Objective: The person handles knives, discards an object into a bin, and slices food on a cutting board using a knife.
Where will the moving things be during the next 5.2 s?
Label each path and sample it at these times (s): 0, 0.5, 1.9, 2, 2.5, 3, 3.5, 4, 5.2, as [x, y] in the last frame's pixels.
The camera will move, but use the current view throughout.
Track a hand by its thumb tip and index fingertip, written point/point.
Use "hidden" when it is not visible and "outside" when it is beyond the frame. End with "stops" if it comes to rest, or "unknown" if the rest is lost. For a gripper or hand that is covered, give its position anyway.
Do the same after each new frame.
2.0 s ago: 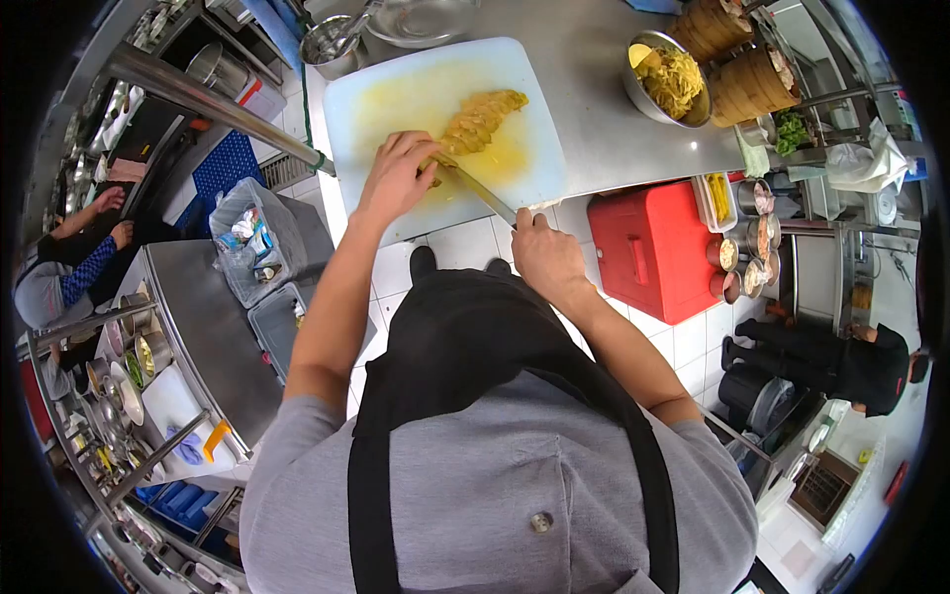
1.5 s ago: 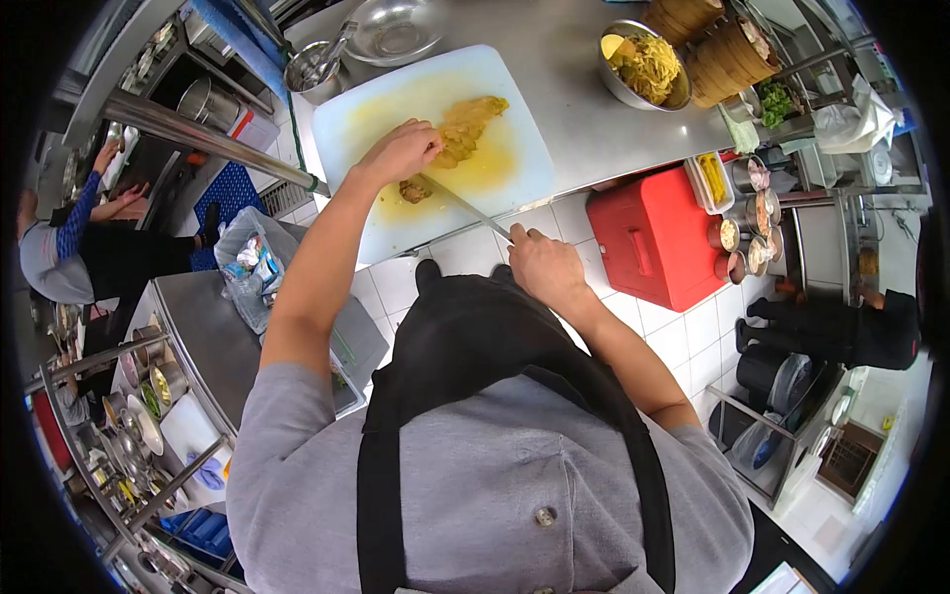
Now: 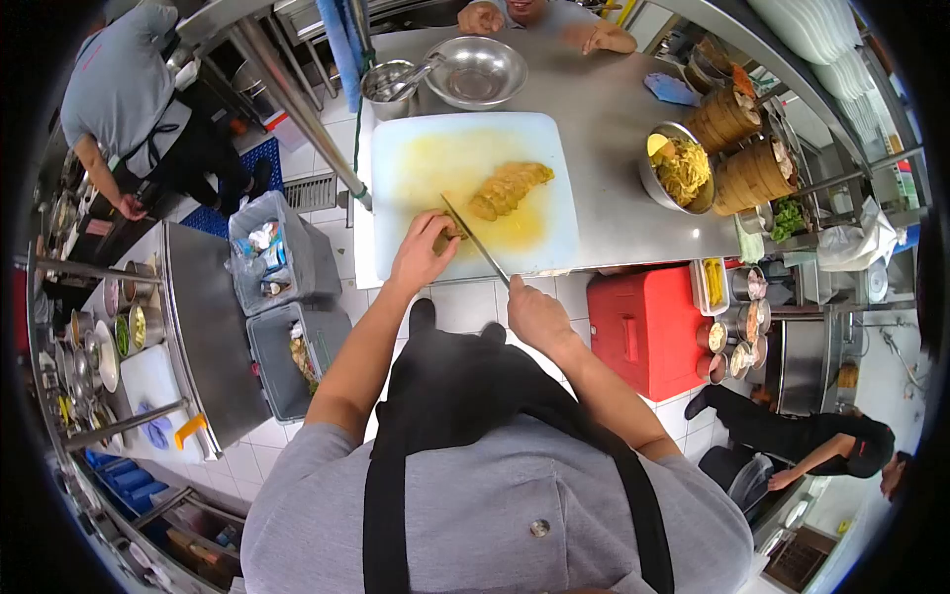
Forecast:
chef's knife with yellow handle: [488, 255] [501, 255] [487, 236] [486, 234] [472, 229] [460, 229] [490, 253] stops
chunk of yellow-brown food: [447, 235] [444, 218] [455, 225] [456, 225] [459, 219] [454, 226] stops
right hand: [519, 305]/[521, 292] [523, 278]/[527, 275] unknown

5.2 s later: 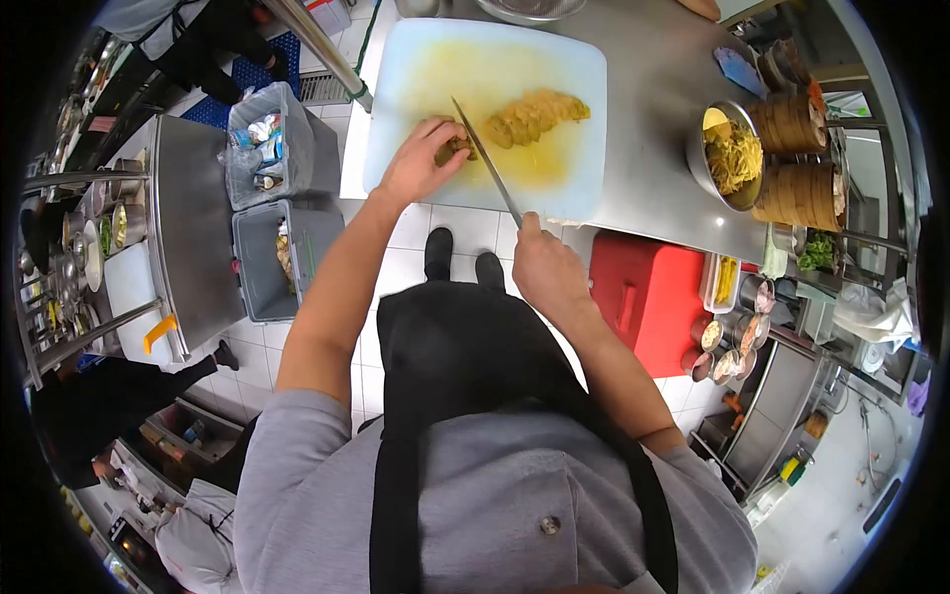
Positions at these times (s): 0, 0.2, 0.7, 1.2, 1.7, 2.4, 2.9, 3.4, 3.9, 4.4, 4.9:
chef's knife with yellow handle: [499, 181] [498, 189] [479, 153] [487, 177] [521, 226] [557, 248] [534, 211] [509, 214] [504, 221] [529, 239] [549, 228]
chunk of yellow-brown food: [453, 148] [453, 149] [449, 149] [450, 151] [461, 141] [464, 143] [466, 144] [452, 140] [445, 140] [440, 140] [436, 139]
left hand: [462, 154]/[460, 135] [462, 154]/[461, 134] [462, 152]/[461, 132] [461, 153]/[458, 135] [468, 142]/[467, 130] [479, 124]/[469, 124] [474, 155]/[461, 118] [452, 157]/[447, 129] [445, 156]/[440, 130] [466, 152]/[469, 146] [491, 141]/[490, 137]
right hand: [523, 239]/[533, 233] [525, 258]/[531, 237] [503, 210]/[508, 193] [511, 240]/[516, 216] [546, 287]/[553, 280] [576, 296]/[582, 300] [556, 261]/[564, 260] [532, 264]/[542, 263] [529, 277]/[535, 273] [547, 277]/[551, 289] [562, 258]/[562, 275]

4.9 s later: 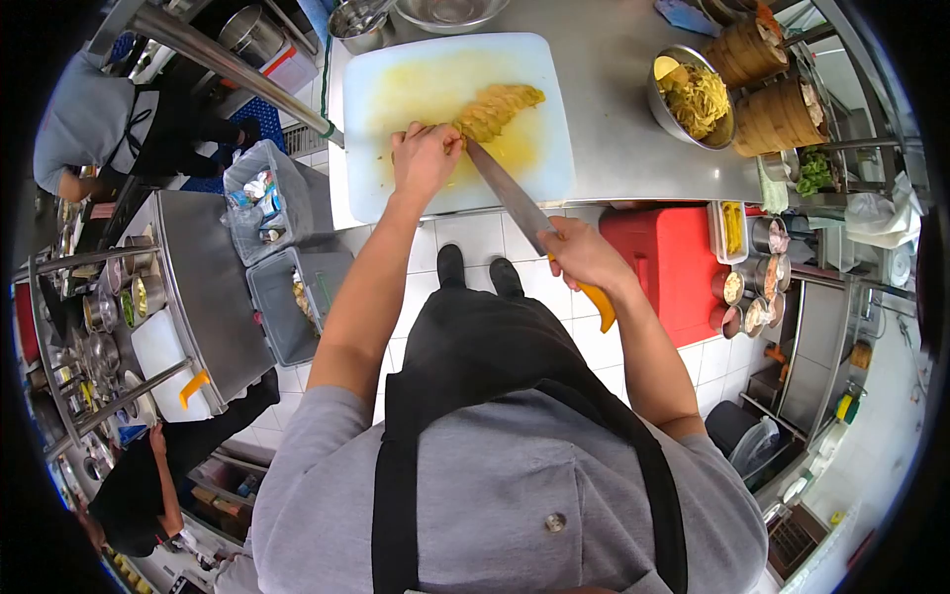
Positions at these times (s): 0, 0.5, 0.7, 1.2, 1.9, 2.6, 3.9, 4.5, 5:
chef's knife with yellow handle: [522, 209] [506, 204] [510, 198] [478, 197] [444, 166] [473, 200] [511, 179] [546, 186] [486, 196]
chunk of yellow-brown food: [404, 156] [400, 156] [401, 162] [423, 167] [424, 168] [428, 168] [430, 169] [449, 150] [431, 165]
left hand: [455, 145]/[453, 141] [396, 156]/[389, 143] [415, 170]/[404, 147] [427, 174]/[421, 158] [429, 172]/[424, 159] [428, 173]/[422, 159] [432, 135]/[434, 117] [450, 151]/[457, 142] [359, 264]/[355, 268]
right hand: [541, 234]/[547, 251] [541, 239]/[553, 242] [546, 236]/[556, 237] [518, 253]/[524, 236] [483, 216]/[486, 203] [509, 247]/[510, 233] [540, 217]/[551, 217] [566, 230]/[575, 233] [518, 225]/[523, 222]

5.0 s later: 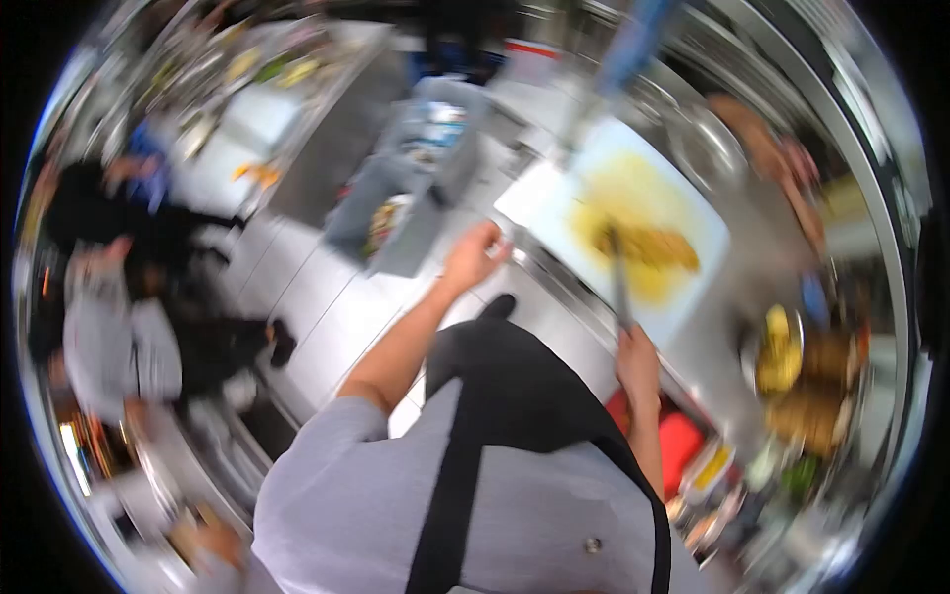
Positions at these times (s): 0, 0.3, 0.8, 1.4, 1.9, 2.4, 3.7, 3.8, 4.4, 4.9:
chef's knife with yellow handle: [622, 294] [626, 289] [632, 283] [612, 296] [618, 293] [620, 296] [621, 274] [619, 272] [618, 275] [617, 260]
left hand: [501, 247]/[495, 246] [395, 394]/[391, 394] [426, 459]/[426, 457] [346, 447]/[348, 437] [412, 307]/[414, 293] [605, 247]/[612, 229] [605, 247]/[609, 242] [605, 245]/[608, 239] stops
right hand: [625, 331]/[625, 332] [627, 320]/[634, 319] [630, 319]/[639, 317] [602, 322]/[611, 322] [618, 332]/[621, 332] [617, 348]/[622, 340] [616, 315]/[620, 314] [615, 320]/[621, 317] [612, 321]/[620, 324] [613, 310]/[618, 305]

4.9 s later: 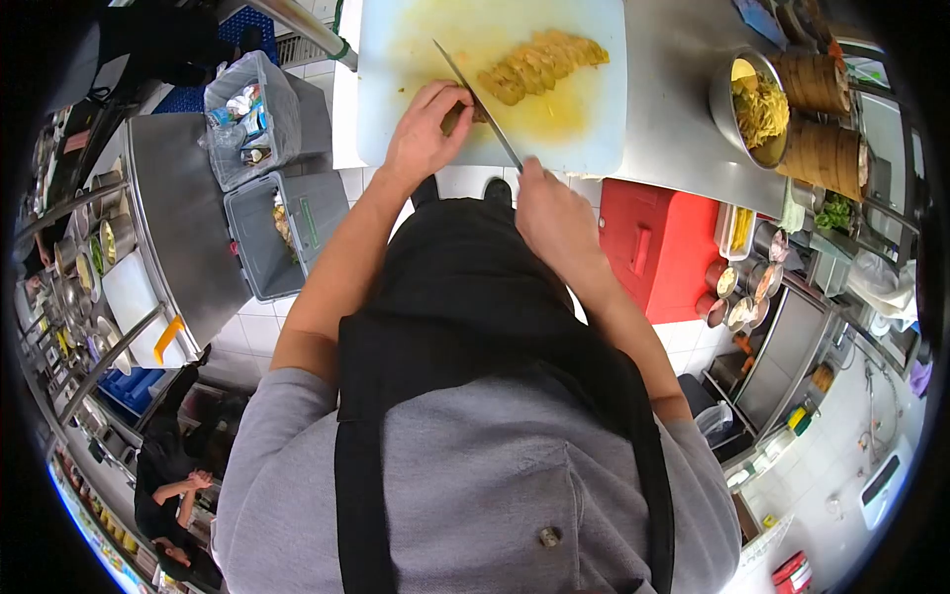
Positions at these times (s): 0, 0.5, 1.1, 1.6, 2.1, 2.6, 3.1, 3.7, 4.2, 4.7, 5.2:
chef's knife with yellow handle: [494, 128] [502, 137] [520, 159] [542, 149] [551, 136] [564, 171] [571, 203] [592, 199] [507, 133] [505, 143] [508, 145]
thin yellow food slice: hidden hidden [447, 87] [495, 87] [515, 79] [512, 83] hidden hidden hidden hidden hidden
left hand: [467, 113]/[467, 101] [469, 112]/[469, 100] [455, 83]/[456, 71] [457, 108]/[491, 98] [471, 83]/[508, 68] [466, 111]/[462, 87] [483, 120]/[487, 105] [478, 119]/[485, 90] [472, 122]/[464, 100] [466, 125]/[460, 96] [463, 120]/[461, 104]
right hand: [531, 191]/[534, 178] [534, 197]/[537, 186] [553, 213]/[561, 207] [561, 194]/[578, 190] [568, 174]/[583, 174] [594, 222]/[605, 235] [600, 234]/[600, 260] [621, 241]/[623, 261] [549, 202]/[554, 188] [539, 194]/[546, 190] [549, 212]/[553, 200]

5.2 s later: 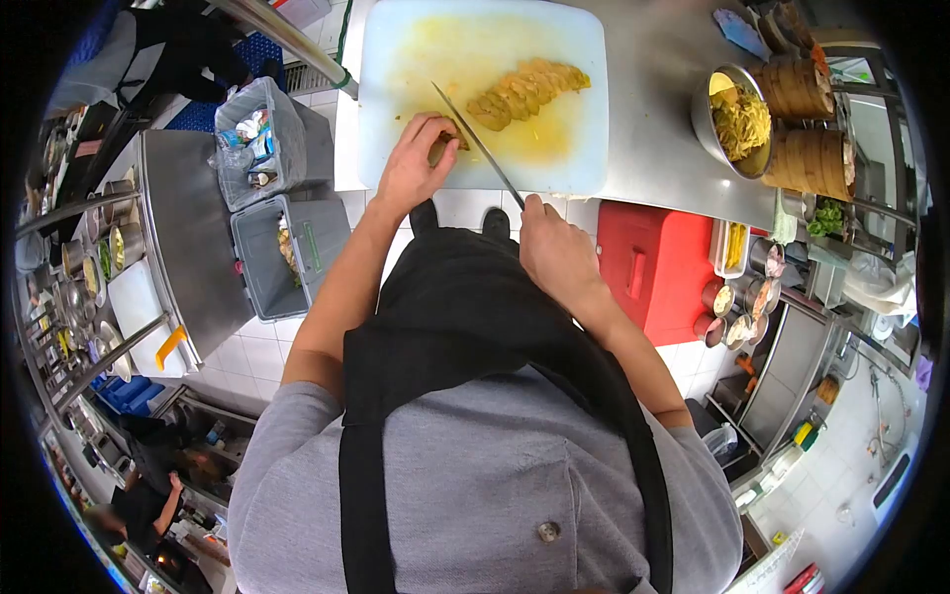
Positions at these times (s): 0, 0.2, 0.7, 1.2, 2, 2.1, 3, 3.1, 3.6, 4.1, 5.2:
chef's knife with yellow handle: [494, 166] [494, 173] [462, 133] [475, 149] [517, 177] [525, 178] [522, 150] [524, 150] [549, 210] [549, 212] [510, 186]
chunk of yellow-brown food: [445, 143] [446, 142] [444, 145] [446, 145] [456, 139] [456, 139] [456, 139] [456, 139] [455, 127] [469, 129] [443, 138]
thin yellow food slice: hidden hidden hidden hidden [429, 118] [440, 114] [484, 107] stops
left hand: [453, 144]/[451, 130] [452, 142]/[451, 128] [454, 143]/[453, 129] [456, 142]/[453, 128] [439, 116]/[438, 103] [445, 112]/[448, 102] [447, 108]/[480, 103] [450, 102]/[483, 96] [453, 131]/[452, 123] [469, 133]/[465, 124] [458, 135]/[448, 120]
right hand: [533, 229]/[537, 217] [533, 238]/[537, 226] [502, 193]/[504, 182] [513, 213]/[517, 204] [547, 232]/[561, 229] [545, 226]/[564, 221] [534, 180]/[551, 176] [536, 179]/[553, 176] [576, 237]/[582, 257] [574, 236]/[578, 259] [537, 226]/[548, 228]

